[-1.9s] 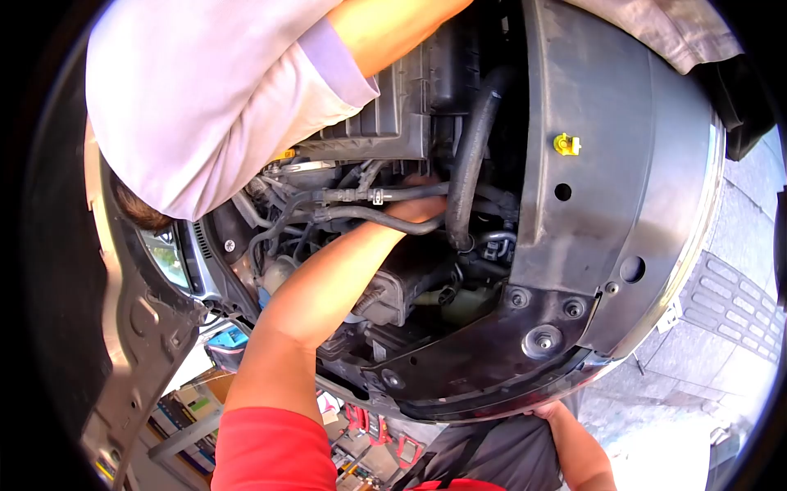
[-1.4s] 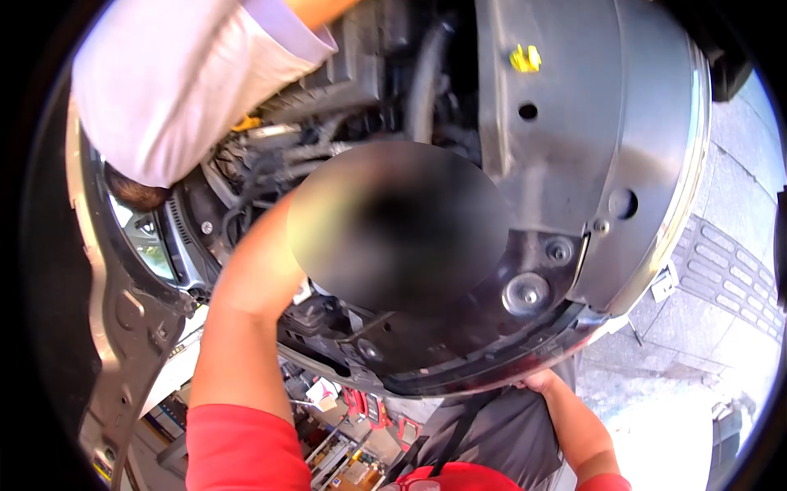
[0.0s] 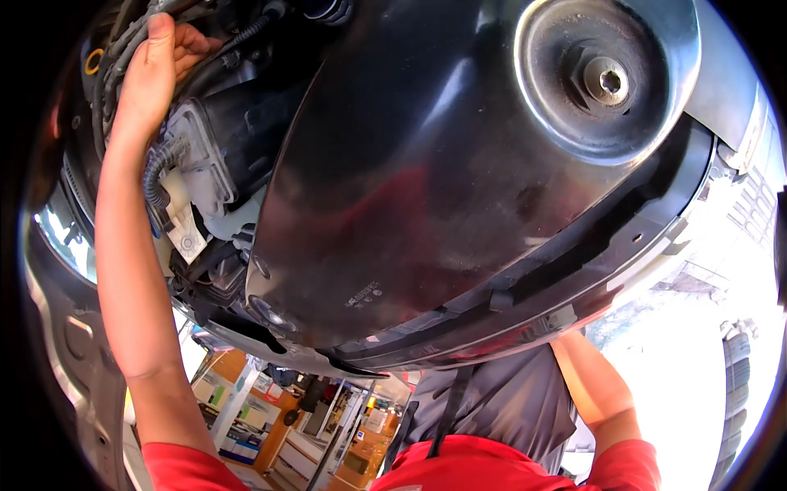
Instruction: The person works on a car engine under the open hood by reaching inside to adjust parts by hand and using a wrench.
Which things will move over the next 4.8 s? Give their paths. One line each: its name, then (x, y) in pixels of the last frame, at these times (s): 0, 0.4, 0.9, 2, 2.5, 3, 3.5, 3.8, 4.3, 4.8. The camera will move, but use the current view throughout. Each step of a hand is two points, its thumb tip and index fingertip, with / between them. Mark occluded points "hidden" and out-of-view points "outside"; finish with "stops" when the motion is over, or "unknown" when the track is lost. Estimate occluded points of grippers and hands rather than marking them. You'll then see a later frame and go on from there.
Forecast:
steel open-end wrench: hidden hidden (462, 385) (456, 410) hidden hidden hidden hidden hidden hidden
left hand: (161, 17)/(201, 43) (166, 8)/(204, 36) (164, 9)/(183, 23) (176, 5)/(197, 29) outside/(188, 13) (160, 9)/(182, 20) (154, 16)/(186, 21) (162, 8)/(191, 23) (158, 12)/(194, 19) (162, 11)/(205, 4)
right hand: (505, 305)/(503, 306) (508, 337)/(499, 330) (496, 386)/(486, 379) outside/(566, 456) (185, 108)/(222, 122) (233, 37)/(241, 37) (216, 23)/(242, 17) (231, 0)/(245, 4) (218, 2)/outside outside

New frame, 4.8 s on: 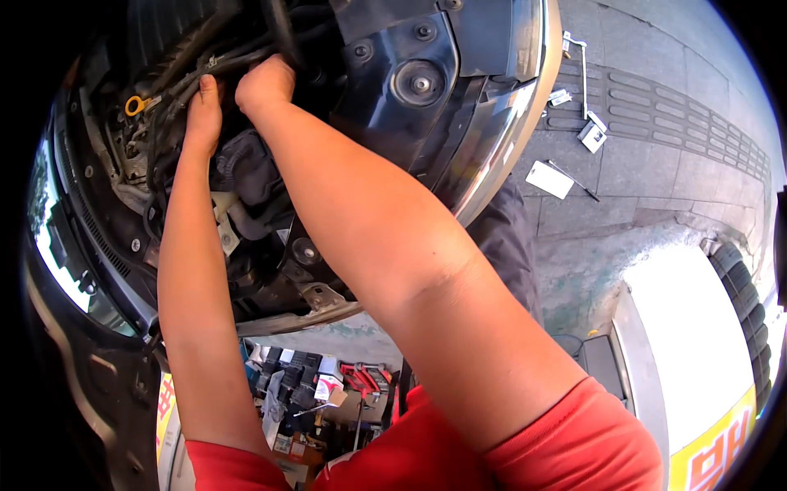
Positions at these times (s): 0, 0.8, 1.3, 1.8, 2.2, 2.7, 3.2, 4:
left hand: (205, 74)/(222, 73) (198, 56)/(226, 65) (197, 61)/(227, 67) (195, 63)/(229, 64) (195, 64)/(225, 69) (182, 68)/(221, 66) (187, 66)/(225, 62) (180, 266)/(171, 239)
right hand: (250, 70)/(265, 66) (245, 59)/(254, 56) (251, 63)/(266, 60) (251, 55)/(255, 49) (252, 108)/(261, 96) (257, 130)/(267, 118) (269, 122)/(272, 111) (553, 261)/(500, 240)

